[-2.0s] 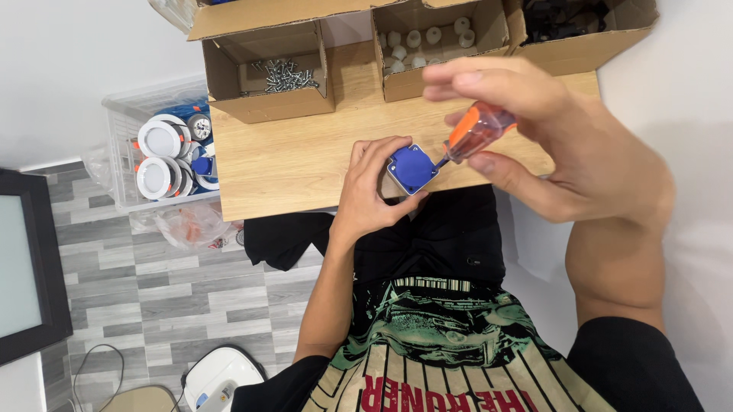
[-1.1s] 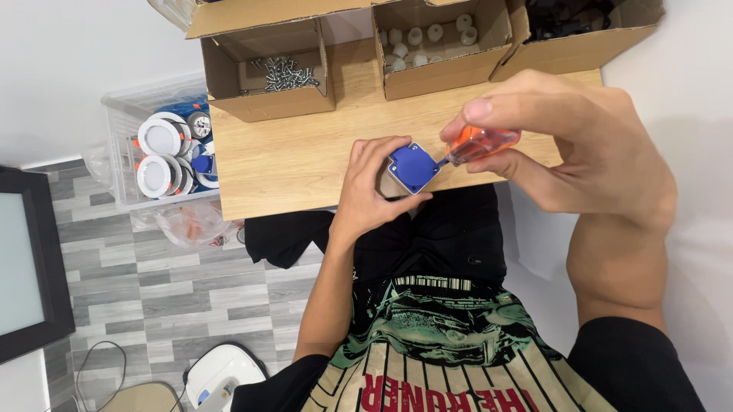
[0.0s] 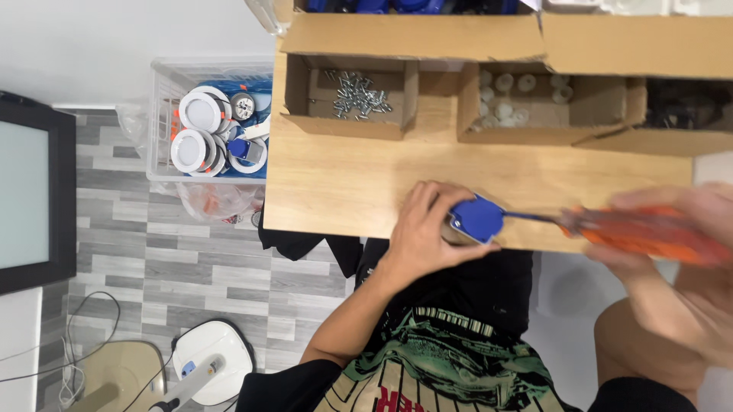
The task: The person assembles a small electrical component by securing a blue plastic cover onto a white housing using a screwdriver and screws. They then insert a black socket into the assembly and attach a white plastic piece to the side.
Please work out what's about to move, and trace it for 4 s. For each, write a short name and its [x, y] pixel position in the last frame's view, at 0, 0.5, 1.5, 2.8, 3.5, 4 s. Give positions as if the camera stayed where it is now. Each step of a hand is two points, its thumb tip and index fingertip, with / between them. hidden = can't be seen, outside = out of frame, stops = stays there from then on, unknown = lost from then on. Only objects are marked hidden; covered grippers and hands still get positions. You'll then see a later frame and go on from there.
orange-handled screwdriver: [607, 227] [544, 134] [406, 84] [580, 296] [586, 306] [586, 308]
small metal screw: hidden hidden hidden [434, 266] [445, 281] [448, 283]
left hand: [495, 255]/[470, 196] [501, 244]/[478, 186] [491, 236]/[473, 186] [435, 272]/[432, 265] [444, 284]/[442, 282] [447, 288]/[444, 287]
right hand: [578, 222]/[610, 204] [570, 143]/[596, 110] [413, 101]/[422, 103] [639, 320]/[690, 322] [646, 333]/[704, 335] [646, 333]/[699, 325]

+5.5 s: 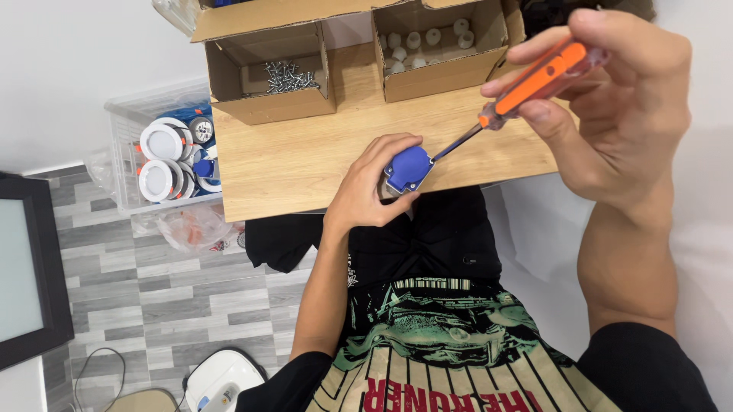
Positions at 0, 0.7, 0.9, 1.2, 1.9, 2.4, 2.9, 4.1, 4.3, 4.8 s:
orange-handled screwdriver: [510, 103] [490, 118] [493, 125] [501, 122] [493, 130] [489, 138] [478, 130] [474, 127] stops
right hand: [535, 99]/[584, 28] [500, 135]/[502, 63] [459, 150]/[502, 69] [514, 136]/[519, 46] [503, 143]/[510, 76] [523, 140]/[502, 103] [470, 141]/[486, 76] [439, 171]/[473, 85] [482, 142]/[481, 68] [458, 144]/[480, 70]

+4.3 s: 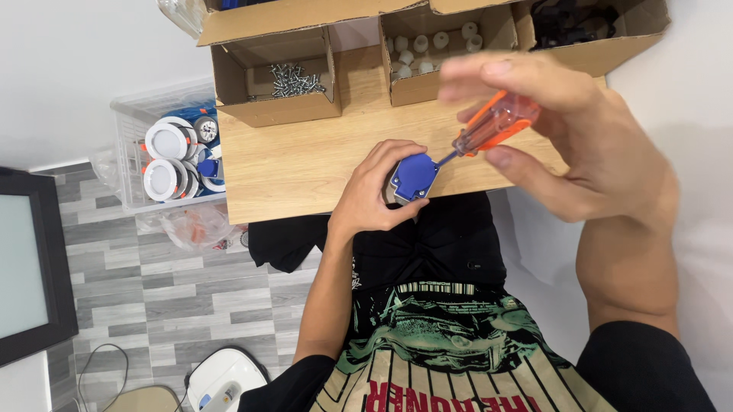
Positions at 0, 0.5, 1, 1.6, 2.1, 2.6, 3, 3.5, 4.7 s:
orange-handled screwdriver: [481, 133] [480, 132] [479, 130] [478, 132] [478, 127] [487, 115] [543, 94] [487, 119] [466, 121]
white socket housing with blue cover: [413, 177] [413, 178] [412, 178] [413, 178] [413, 179] [412, 183] [405, 171] [404, 169] [422, 149]
left hand: [428, 201]/[423, 151] [428, 202]/[423, 151] [428, 202]/[424, 151] [429, 202]/[425, 152] [428, 202]/[425, 152] [426, 202]/[426, 154] [407, 197]/[414, 139] [429, 183]/[416, 139] [435, 200]/[403, 123]
right hand: [491, 150]/[492, 75] [466, 151]/[490, 76] [447, 152]/[494, 70] [453, 163]/[490, 81] [462, 150]/[485, 79] [463, 130]/[524, 44] [541, 77]/[645, 34] [495, 129]/[525, 105] [425, 180]/[429, 122]

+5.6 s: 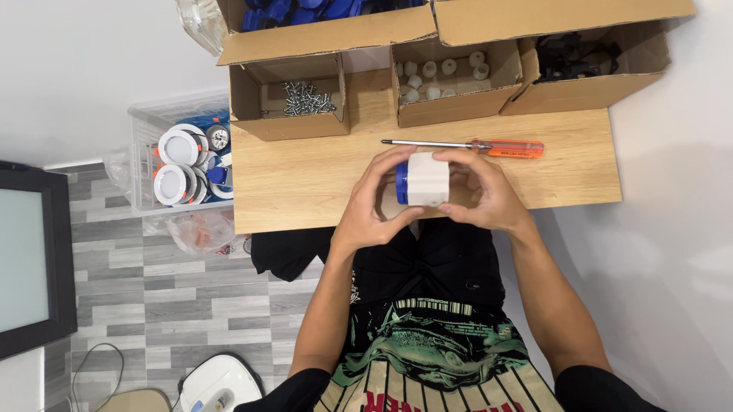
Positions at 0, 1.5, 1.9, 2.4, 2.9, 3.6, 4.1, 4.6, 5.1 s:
left hand: [426, 209]/[411, 153] [422, 205]/[405, 156] [423, 208]/[411, 169] [427, 208]/[409, 153] [427, 201]/[413, 157] [427, 208]/[414, 166] [431, 215]/[413, 154] [427, 212]/[414, 162] [423, 206]/[408, 156]
right hand: [438, 209]/[437, 155] [430, 207]/[445, 142] [441, 195]/[445, 140] [435, 211]/[442, 148] [432, 208]/[432, 160] [436, 189]/[436, 142] [433, 205]/[439, 151] [442, 193]/[437, 143] [439, 208]/[443, 154]

